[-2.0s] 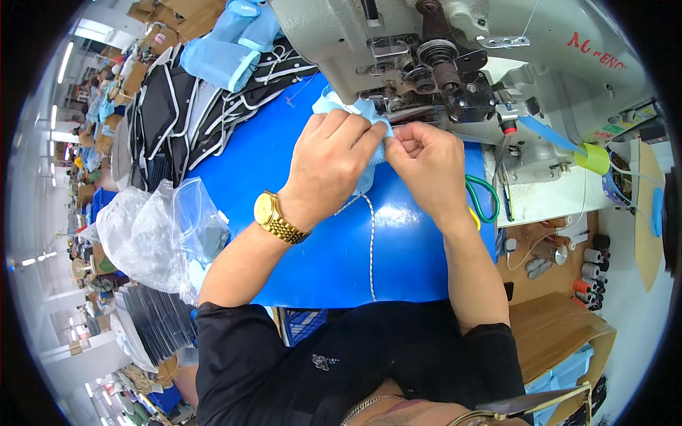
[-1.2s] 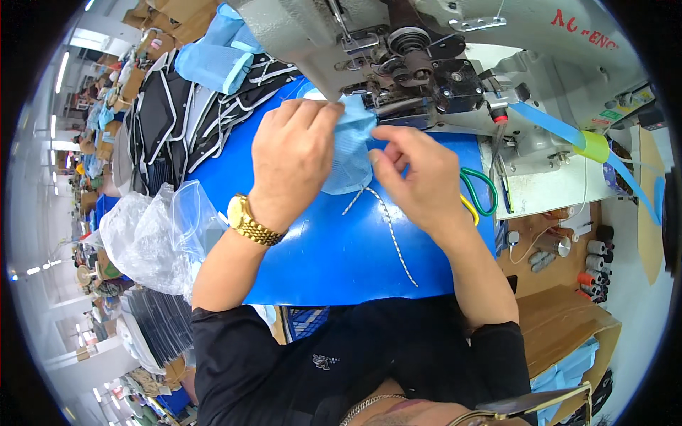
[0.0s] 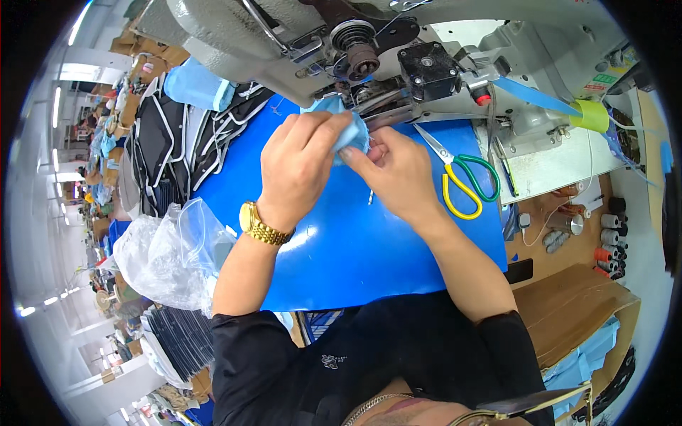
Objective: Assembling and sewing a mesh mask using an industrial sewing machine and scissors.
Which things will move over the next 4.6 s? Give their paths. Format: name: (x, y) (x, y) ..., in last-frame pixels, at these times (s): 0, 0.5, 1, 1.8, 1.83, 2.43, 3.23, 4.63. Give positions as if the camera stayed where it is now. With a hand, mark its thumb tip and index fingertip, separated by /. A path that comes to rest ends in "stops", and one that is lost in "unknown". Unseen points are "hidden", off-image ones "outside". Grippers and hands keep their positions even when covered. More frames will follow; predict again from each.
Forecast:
left hand: (333, 140)/(346, 119) (329, 145)/(344, 126) (340, 140)/(352, 122) (329, 142)/(342, 128) (329, 143)/(343, 128) (339, 141)/(354, 122) (343, 142)/(347, 129) (347, 145)/(348, 136)
right hand: (353, 152)/(367, 147) (367, 162)/(365, 155) (370, 151)/(364, 144) (373, 144)/(388, 150) (373, 146)/(387, 150) (371, 139)/(375, 139) stops

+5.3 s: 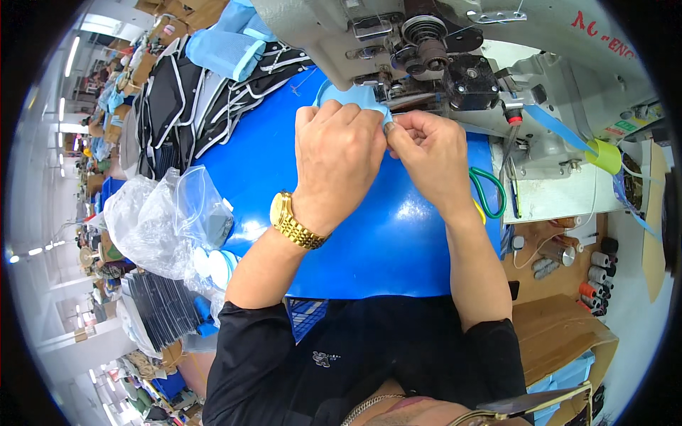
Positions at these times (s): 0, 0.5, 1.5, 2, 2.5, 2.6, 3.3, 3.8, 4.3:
light blue mesh pouch with drawstring: (354, 104) (351, 116) (354, 118) (352, 120) (352, 137) (351, 139) (361, 137) (359, 135) (357, 149)
left hand: (376, 128)/(377, 126) (373, 146)/(370, 123) (362, 144)/(374, 133) (363, 147)/(372, 134) (354, 135)/(361, 125) (355, 135)/(362, 125) (371, 140)/(368, 122) (367, 153)/(367, 129) (362, 142)/(375, 127)
right hand: (392, 127)/(392, 131) (400, 133)/(395, 135) (385, 129)/(381, 122) (382, 122)/(379, 129) (378, 123)/(374, 132) (380, 122)/(375, 129) (445, 134)/(442, 127) (494, 116)/(499, 122) (391, 157)/(391, 124)

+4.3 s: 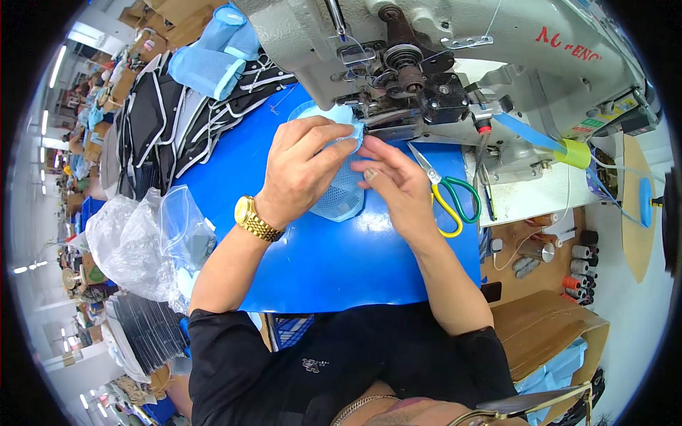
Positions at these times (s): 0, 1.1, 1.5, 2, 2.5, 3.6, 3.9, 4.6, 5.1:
light blue mesh pouch with drawstring: (336, 165) (342, 169) (340, 160) (338, 154) (343, 165) (344, 156) (342, 144) (338, 135) (342, 181)
left hand: (341, 158)/(353, 144) (352, 150)/(360, 132) (357, 152)/(357, 136) (353, 154)/(357, 137) (347, 146)/(356, 132) (352, 146)/(360, 134) (360, 147)/(368, 133) (364, 144)/(371, 131) (338, 148)/(348, 126)
right hand: (368, 172)/(367, 140) (364, 165)/(355, 135) (364, 172)/(355, 141) (365, 171)/(353, 141) (366, 165)/(353, 136) (581, 172)/(586, 146) unknown

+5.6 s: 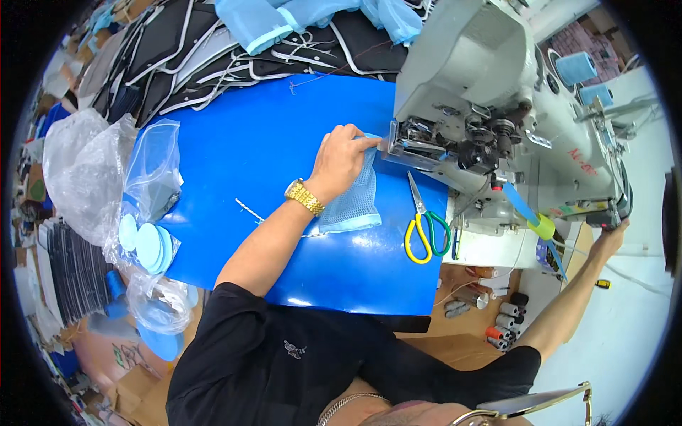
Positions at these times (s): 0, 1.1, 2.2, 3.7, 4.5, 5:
light blue mesh pouch with drawstring: (352, 190) (309, 286) outside stops
left hand: (359, 149)/(375, 140) (266, 237)/(271, 234) (274, 99)/(266, 81) (387, 125)/(385, 108) (398, 141)/(386, 133) (394, 136)/(381, 125)
right hand: (626, 222)/(612, 208) (318, 279)/(336, 281) (350, 256)/(349, 251) (342, 258)/(343, 251) (423, 242)/(434, 226) (490, 207)/(506, 192)

